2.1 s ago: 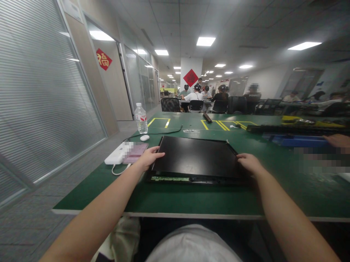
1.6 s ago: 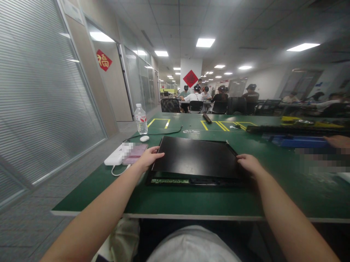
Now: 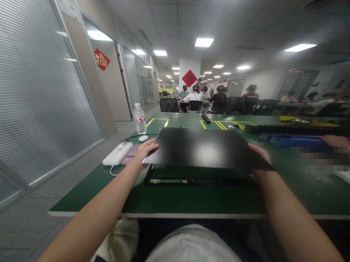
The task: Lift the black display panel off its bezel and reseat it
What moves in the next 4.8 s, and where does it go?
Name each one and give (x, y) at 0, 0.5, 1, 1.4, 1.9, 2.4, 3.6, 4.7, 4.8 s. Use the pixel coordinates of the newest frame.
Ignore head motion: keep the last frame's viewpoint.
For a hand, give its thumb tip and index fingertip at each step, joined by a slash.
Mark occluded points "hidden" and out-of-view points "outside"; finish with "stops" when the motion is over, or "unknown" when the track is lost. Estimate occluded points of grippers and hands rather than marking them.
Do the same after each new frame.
black display panel: (201, 147) (218, 143) (249, 142) (258, 148) (254, 147) (253, 147) (231, 139) (201, 136) (202, 134)
left hand: (160, 146)/(160, 140) (164, 149)/(162, 146) (159, 160)/(162, 153) (159, 161)/(163, 154) (159, 160)/(163, 154) (158, 161)/(163, 154) (163, 153)/(163, 148) (160, 147)/(155, 137) (161, 147)/(155, 137)
right hand: (246, 146)/(244, 145) (257, 146)/(257, 146) (269, 148)/(276, 149) (272, 151)/(282, 153) (263, 155)/(267, 153) (261, 156)/(265, 151) (261, 146)/(262, 144) (238, 147)/(239, 142) (239, 145)/(241, 141)

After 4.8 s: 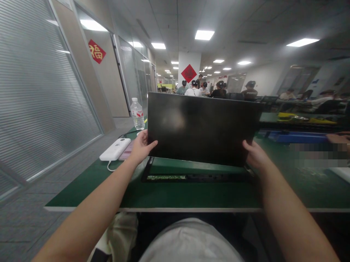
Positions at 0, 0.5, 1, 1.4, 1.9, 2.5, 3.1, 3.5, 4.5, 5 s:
black display panel: (201, 130) (198, 138) (199, 142) (198, 143) (197, 144) (197, 146) stops
left hand: (159, 142)/(153, 133) (162, 147)/(156, 139) (164, 150)/(158, 142) (165, 152)/(158, 140) (164, 153)/(159, 139) (165, 155)/(160, 142) stops
right hand: (238, 141)/(240, 137) (236, 144)/(237, 139) (236, 145)/(236, 140) (236, 146)/(235, 142) (235, 146)/(234, 143) (233, 147)/(233, 145) (233, 148)/(232, 146) (232, 147)/(232, 146) (233, 151)/(232, 147) (233, 152)/(232, 146)

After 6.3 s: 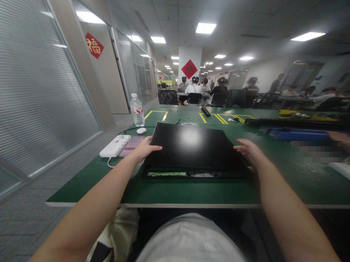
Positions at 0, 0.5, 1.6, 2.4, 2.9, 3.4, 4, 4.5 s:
left hand: (164, 149)/(159, 139) (161, 145)/(159, 141) (167, 150)/(163, 146) (166, 148)/(164, 145) (164, 150)/(163, 145) stops
right hand: (238, 142)/(237, 141) (239, 140)/(234, 142) (238, 141)/(237, 144) (234, 146)/(236, 148) stops

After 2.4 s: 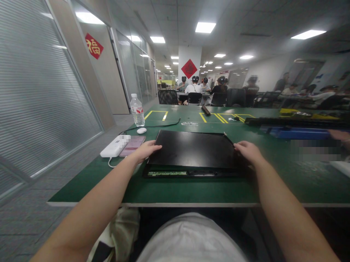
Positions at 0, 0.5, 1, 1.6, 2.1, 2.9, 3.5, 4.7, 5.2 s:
left hand: (166, 148)/(164, 145) (164, 149)/(163, 144) (163, 150)/(161, 141) (162, 146)/(162, 143) (164, 147)/(163, 143) (163, 147)/(160, 142) (161, 152)/(158, 147) (164, 168)/(168, 157) (160, 170)/(170, 154)
right hand: (234, 145)/(236, 147) (235, 145)/(235, 148) (236, 145)/(235, 148) (235, 145)/(234, 148) (235, 146)/(235, 149) (235, 147)/(234, 149) (234, 147)/(234, 149) (230, 150)/(227, 148) (230, 150)/(226, 149)

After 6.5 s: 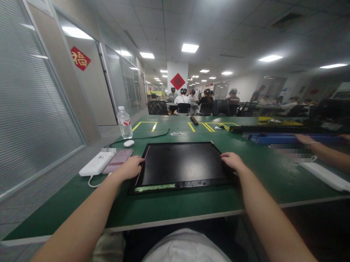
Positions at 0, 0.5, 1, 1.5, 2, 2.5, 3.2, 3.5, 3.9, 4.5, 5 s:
black display panel: (180, 162) (182, 162) (181, 162) (181, 160) (181, 157) (182, 158) (182, 158) (182, 158) (182, 159) (184, 154) (182, 150)
left hand: (140, 167)/(147, 164) (140, 167)/(148, 163) (142, 164)/(147, 153) (142, 160)/(148, 149) (143, 156)/(144, 147) (150, 158)/(149, 151) (151, 159)/(150, 152) (151, 159)/(149, 153) (152, 159)/(151, 153) (150, 153)/(150, 143) (145, 148)/(145, 141)
right hand: (223, 159)/(219, 158) (226, 162)/(219, 158) (226, 162)/(219, 158) (224, 161)/(219, 157) (224, 161)/(219, 158) (224, 160)/(220, 158) (224, 161)/(219, 157) (224, 161)/(219, 158) (224, 161)/(219, 158) (222, 153)/(220, 155) (223, 149)/(221, 147)

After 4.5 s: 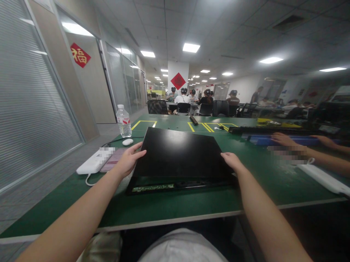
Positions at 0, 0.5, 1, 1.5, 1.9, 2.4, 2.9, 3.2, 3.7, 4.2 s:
black display panel: (183, 154) (181, 149) (184, 150) (205, 143) (228, 141) (237, 145) (236, 147) stops
left hand: (149, 152)/(149, 142) (144, 147)/(144, 140) (141, 146)/(142, 142) (149, 154)/(148, 150) (141, 164)/(147, 156) (139, 165)/(148, 158) stops
right hand: (221, 154)/(219, 156) (222, 149)/(220, 148) (225, 147)/(218, 150) (234, 146)/(235, 147) (244, 146)/(247, 147) (248, 150)/(252, 150) (245, 155)/(249, 153) (243, 156)/(248, 154) (242, 153)/(246, 152) (240, 151)/(245, 151)

